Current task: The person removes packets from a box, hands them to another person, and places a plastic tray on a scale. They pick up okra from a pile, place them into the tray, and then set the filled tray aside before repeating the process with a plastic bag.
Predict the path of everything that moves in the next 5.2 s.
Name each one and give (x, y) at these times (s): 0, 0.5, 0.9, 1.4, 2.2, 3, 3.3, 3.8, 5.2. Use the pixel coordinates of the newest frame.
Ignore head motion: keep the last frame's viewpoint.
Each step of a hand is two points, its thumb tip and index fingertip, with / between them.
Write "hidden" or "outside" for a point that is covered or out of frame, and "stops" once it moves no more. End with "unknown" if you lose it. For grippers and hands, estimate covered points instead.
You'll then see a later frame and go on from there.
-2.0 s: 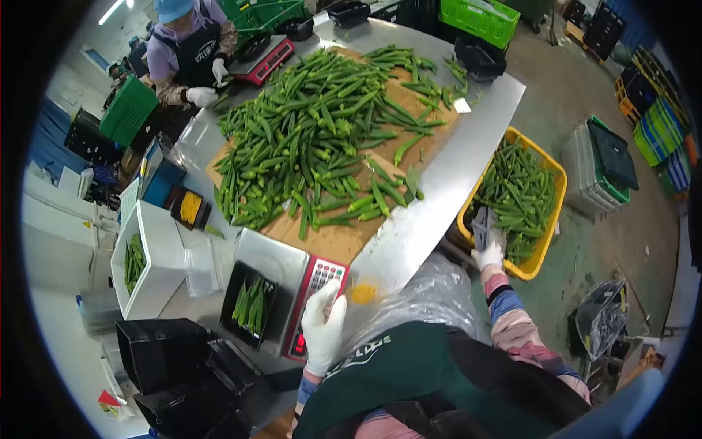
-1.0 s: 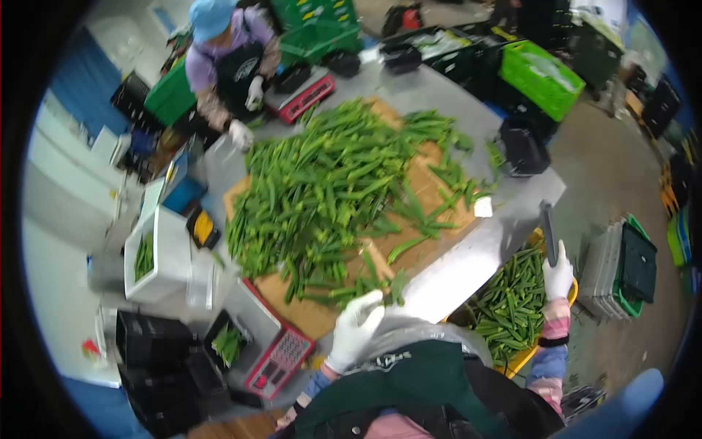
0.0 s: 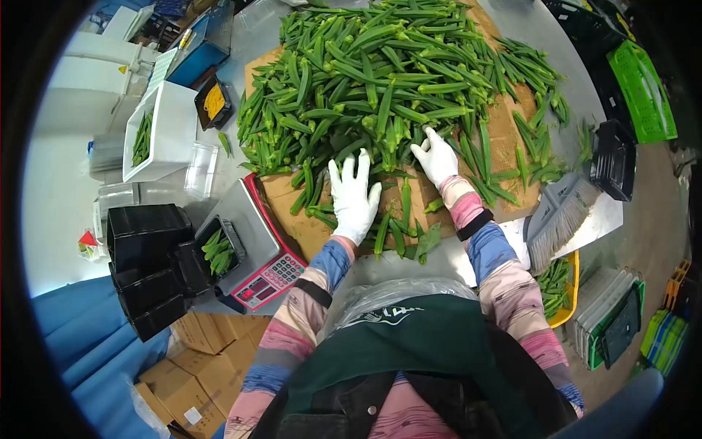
bunch of okra pods: hidden (487, 148) (505, 153) (492, 187) (405, 225) (388, 231) (379, 239) (376, 242) (368, 239)
left hand: (375, 186)/(365, 154) (401, 250)/(405, 228) (401, 239)/(400, 219) (426, 242)/(432, 216) (418, 227)/(424, 214) (403, 232)/(408, 229) (391, 233)/(394, 229) (390, 236)/(393, 234) (381, 232)/(383, 229)
right hand: (414, 146)/(422, 131) (477, 174)/(487, 164) (514, 188)/(506, 181) (501, 226)/(485, 222) (489, 178)/(489, 172) (532, 275)/(531, 277) (475, 221)/(474, 211) (479, 211)/(478, 206) (475, 217)/(464, 217)

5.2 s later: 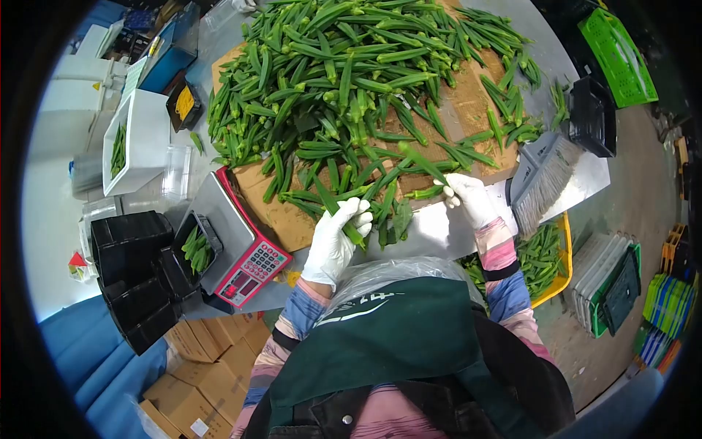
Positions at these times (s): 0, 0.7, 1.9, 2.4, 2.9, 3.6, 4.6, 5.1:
bunch of okra pods: (338, 212) (307, 223) (324, 230) (314, 227) (314, 227) (316, 220) (320, 229) (288, 246)
left hand: (350, 203)/(354, 200) (315, 215)/(321, 212) (340, 233)/(340, 224) (326, 227)/(329, 219) (324, 222)/(327, 213) (320, 212)/(328, 198) (326, 224)/(342, 211) (284, 243)/(294, 224)
right hand: (449, 180)/(438, 182) (405, 147)/(405, 137) (369, 158)/(376, 147) (341, 136)/(373, 118) (408, 176)/(389, 171) (360, 140)/(371, 125) (355, 241)/(363, 239) (334, 158)/(333, 145)

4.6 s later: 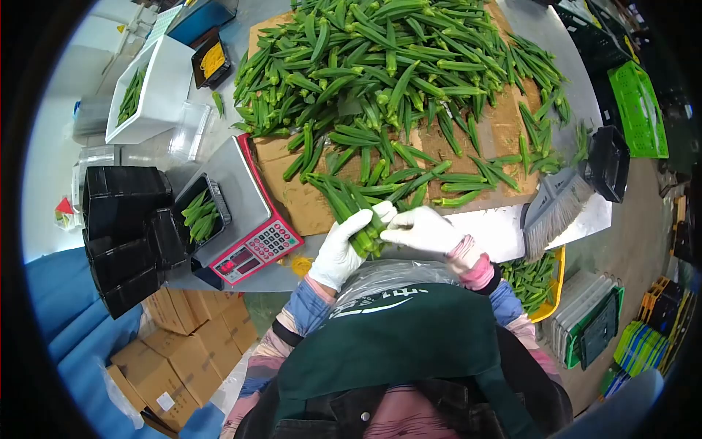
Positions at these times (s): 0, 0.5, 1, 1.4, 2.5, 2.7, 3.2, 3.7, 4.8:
bunch of okra pods: (353, 218) (317, 230) (308, 239) (294, 247) (274, 270) (264, 268) (269, 268) (276, 258) (274, 249)
green okra pod: hidden hidden (379, 229) (365, 271) (299, 275) (285, 272) (318, 275) (380, 236) hidden
left hand: (362, 214)/(377, 205) (314, 227)/(326, 208) (303, 237)/(317, 216) (288, 241)/(307, 222) (277, 276)/(298, 257) (266, 274)/(281, 244) (278, 277)/(290, 257) (287, 265)/(296, 250) (276, 248)/(286, 229)
right hand: (387, 237)/(392, 236) (370, 149)/(371, 136) (401, 207)/(392, 208) (381, 239)/(373, 246) (285, 239)/(288, 240) (287, 243)/(280, 236) (320, 250)/(321, 241) (397, 215)/(403, 192) (454, 264)/(459, 263)

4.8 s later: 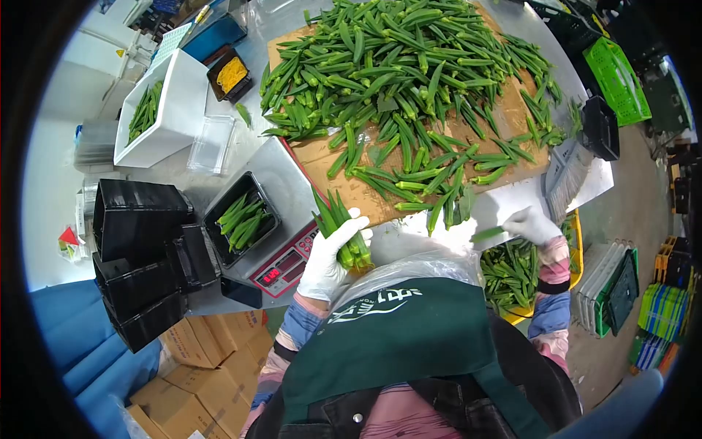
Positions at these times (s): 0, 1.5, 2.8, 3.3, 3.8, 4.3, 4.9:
bunch of okra pods: (344, 233) (355, 229) (364, 222) (237, 209) (240, 224) stops
green okra pod: hidden hidden hidden hidden hidden (243, 241) (244, 224)
left hand: (352, 226)/(354, 212) (366, 226)/(374, 214) (364, 220)/(374, 201) (244, 223)/(215, 193) (168, 252)/(158, 238) (203, 253)/(194, 240) (175, 255)/(168, 247)
right hand: (504, 227)/(506, 228) (401, 159)/(415, 151) (381, 232)/(382, 215) (368, 219)/(360, 207) (337, 215)/(331, 208) (252, 244)/(250, 234) (256, 216)/(257, 213)

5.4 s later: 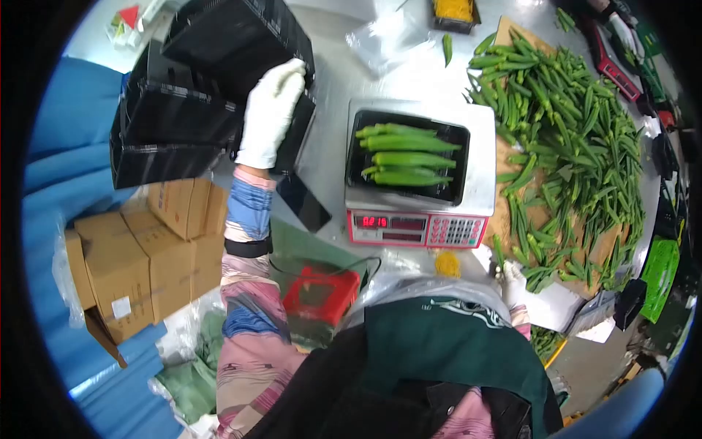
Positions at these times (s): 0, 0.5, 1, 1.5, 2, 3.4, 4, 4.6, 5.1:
green okra pod: (498, 251) (493, 243) (491, 249) (486, 240) (485, 241) (486, 241) (485, 242) (485, 242) (491, 241)
clear plastic lid: (388, 42) (390, 36) (384, 41) (392, 39) (391, 44) (393, 39) (393, 39) (399, 42) outside
left hand: (299, 80)/(300, 67) (394, 61)/(394, 56) (391, 60)/(383, 64) (401, 57)/(396, 57) (398, 60)/(394, 62) (404, 56)/(404, 55) (409, 61)/(405, 55) (401, 46)/(394, 42) (396, 4)/(386, 1)
right hand: (505, 264)/(499, 262) (502, 253)/(495, 254) (500, 253)/(494, 258) (496, 253)/(492, 256) (495, 252)/(490, 253) (496, 252)/(492, 253) (495, 252)/(493, 253) (496, 251)/(493, 252) (501, 255)/(505, 253)

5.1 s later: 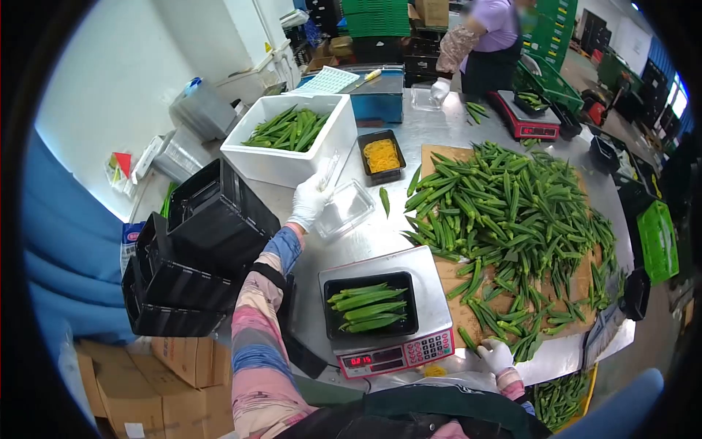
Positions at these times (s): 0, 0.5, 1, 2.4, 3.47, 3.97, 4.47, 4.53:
green okra pod: (468, 340) (509, 370) hidden hidden hidden hidden hidden hidden
clear plastic lid: (327, 178) (482, 275) (471, 344) (465, 358) (483, 360) (486, 368) stops
left hand: (333, 187)/(325, 186) (447, 280)/(440, 285) (476, 345)/(450, 304) (486, 370)/(489, 365) (497, 377)/(495, 374) (498, 387)/(497, 382) (488, 386)/(493, 387) (489, 379)/(492, 383)
right hand: (479, 348)/(482, 344) (518, 314)/(488, 292) (503, 359)/(500, 362) (486, 370)/(486, 346) (490, 388)/(495, 370) (490, 388)/(490, 376) (486, 396)/(489, 381) (484, 397)/(488, 380)

